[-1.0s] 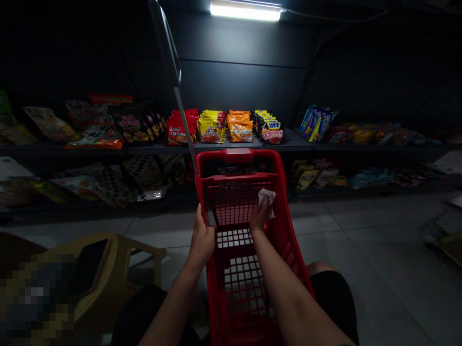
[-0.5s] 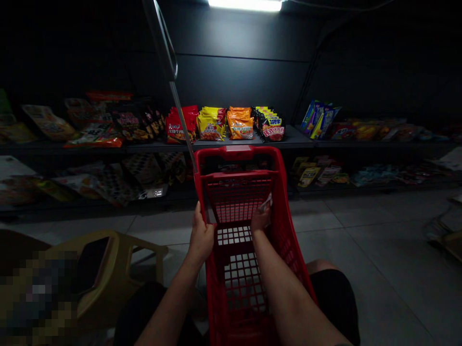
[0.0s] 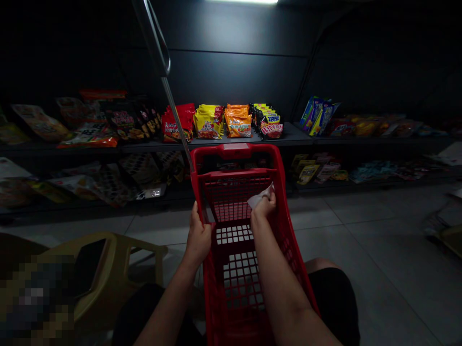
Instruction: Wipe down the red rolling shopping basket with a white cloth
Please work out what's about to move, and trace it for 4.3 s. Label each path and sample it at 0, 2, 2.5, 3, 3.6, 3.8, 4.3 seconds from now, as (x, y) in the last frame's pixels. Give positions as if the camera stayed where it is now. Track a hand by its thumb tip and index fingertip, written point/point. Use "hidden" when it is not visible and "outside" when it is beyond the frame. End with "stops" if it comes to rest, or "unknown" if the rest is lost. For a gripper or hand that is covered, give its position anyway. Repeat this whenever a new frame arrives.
red rolling shopping basket: (244, 236) (245, 240) (241, 240) (238, 235) (235, 229) (235, 229) (233, 220)
white cloth: hidden hidden hidden hidden (238, 312) (258, 313) (260, 275)
left hand: (209, 222)/(197, 200) (206, 224)/(194, 200) (206, 221)/(195, 198) (202, 215)/(190, 193) (228, 280)/(232, 265) (230, 293)/(233, 285) (234, 302)/(225, 309)

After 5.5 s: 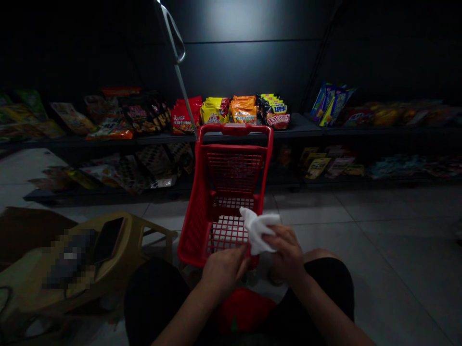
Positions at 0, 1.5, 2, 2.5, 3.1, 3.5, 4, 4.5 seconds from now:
red rolling shopping basket: (228, 197) (239, 193) (252, 189) (260, 185) (261, 186) (256, 187) (252, 186) (243, 188)
white cloth: (258, 230) (261, 194) (235, 209) (222, 211) (241, 210) (221, 214) (223, 217) (235, 211)
left hand: (245, 260)/(244, 247) (205, 223)/(210, 227) (214, 214)/(216, 223) (215, 204)/(216, 192) (241, 217)/(241, 209) (220, 219)/(222, 214) (218, 223)/(220, 216) (231, 217)/(231, 212)
right hand: (270, 243)/(262, 239) (255, 211)/(249, 201) (243, 219)/(237, 215) (228, 216)/(220, 205) (282, 204)/(279, 200) (280, 207)/(274, 199) (277, 206)/(271, 199) (265, 205)/(261, 200)

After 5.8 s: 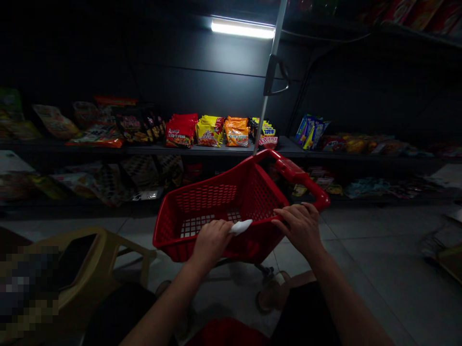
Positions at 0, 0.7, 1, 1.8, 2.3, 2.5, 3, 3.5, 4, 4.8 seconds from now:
red rolling shopping basket: (234, 208) (234, 206) (234, 205) (245, 204) (249, 205) (250, 204) (251, 206) (248, 208) (251, 212) (238, 213)
white cloth: (239, 227) (248, 223) (215, 226) (196, 237) (227, 249) (226, 255) (238, 265) (235, 269) (239, 273) (216, 260)
left hand: (233, 232)/(234, 226) (238, 228)/(240, 224) (212, 231)/(215, 226) (192, 243)/(195, 237) (219, 258)/(218, 253) (218, 267)/(219, 259) (225, 274)/(227, 266) (219, 265)/(223, 261) (228, 275)/(225, 267) (206, 263)/(210, 247)
right hand: (274, 218)/(275, 210) (279, 214)/(278, 212) (279, 213)/(277, 215) (294, 210)/(292, 212) (239, 240)/(237, 240) (243, 242)/(242, 243) (257, 234)/(260, 245) (266, 232)/(269, 242) (271, 230)/(267, 230) (270, 246)/(276, 224)

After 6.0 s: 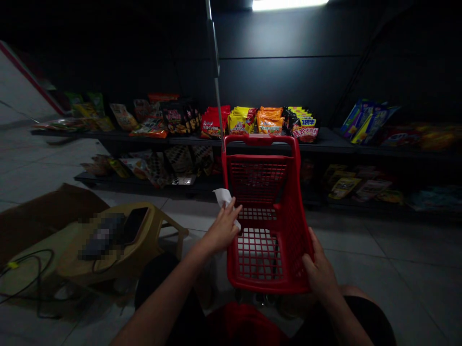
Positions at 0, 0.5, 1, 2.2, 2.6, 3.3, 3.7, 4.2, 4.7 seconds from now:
red rolling shopping basket: (265, 214) (263, 216) (267, 214) (265, 205) (265, 208) (266, 206) (266, 210) (267, 214) (268, 214)
white cloth: (225, 202) (229, 204) (231, 220) (233, 234) (236, 243) (230, 195) (233, 193) (231, 201) (237, 214)
left hand: (233, 226)/(240, 206) (233, 221)/(234, 200) (233, 242)/(238, 218) (231, 227)/(224, 206) (231, 242)/(228, 221) (231, 202)/(240, 187) (232, 205)/(238, 191) (232, 216)/(241, 207) (246, 224)/(248, 226)
right hand: (304, 253)/(310, 228) (304, 255)/(310, 229) (305, 256)/(312, 231) (301, 247)/(308, 225) (304, 249)/(311, 227) (302, 248)/(309, 227) (307, 251)/(312, 229) (309, 253)/(313, 231) (317, 237)/(314, 216)

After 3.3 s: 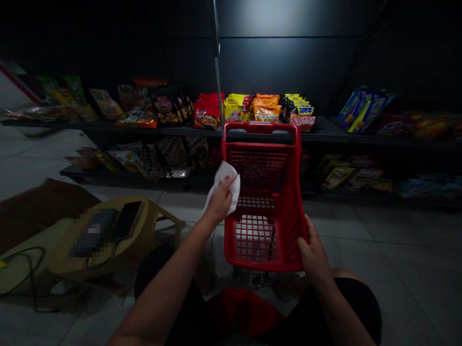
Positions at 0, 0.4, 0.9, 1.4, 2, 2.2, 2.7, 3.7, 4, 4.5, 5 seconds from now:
white cloth: (226, 186) (229, 184) (227, 192) (233, 205) (244, 220) (219, 192) (214, 182) (234, 206) (247, 224) (238, 207) (231, 196)
left hand: (228, 193)/(236, 178) (228, 197)/(234, 183) (229, 207)/(238, 199) (243, 215)/(245, 217) (250, 234)/(252, 225) (230, 201)/(231, 196) (216, 188)/(205, 174) (238, 208)/(227, 193) (246, 224)/(237, 206) (238, 209)/(229, 193) (229, 197)/(224, 184)
right hand: (298, 236)/(305, 216) (303, 239)/(308, 218) (305, 241)/(309, 220) (313, 226)/(311, 205) (265, 257)/(265, 249) (269, 254)/(268, 249) (274, 259)/(271, 253) (267, 259)/(263, 249) (270, 258)/(266, 252) (276, 262)/(274, 253) (284, 266)/(282, 256)

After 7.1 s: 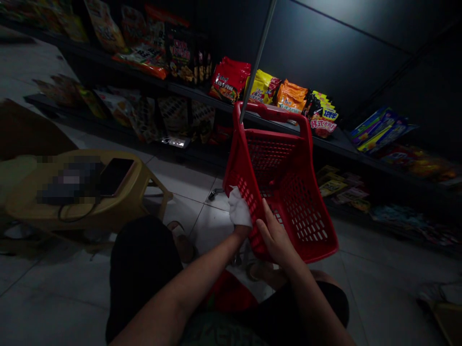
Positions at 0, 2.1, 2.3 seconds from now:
red rolling shopping basket: (278, 183) (268, 189) (268, 187)
right hand: (259, 220)/(263, 198) (249, 217)/(250, 202) (249, 217)/(249, 201)

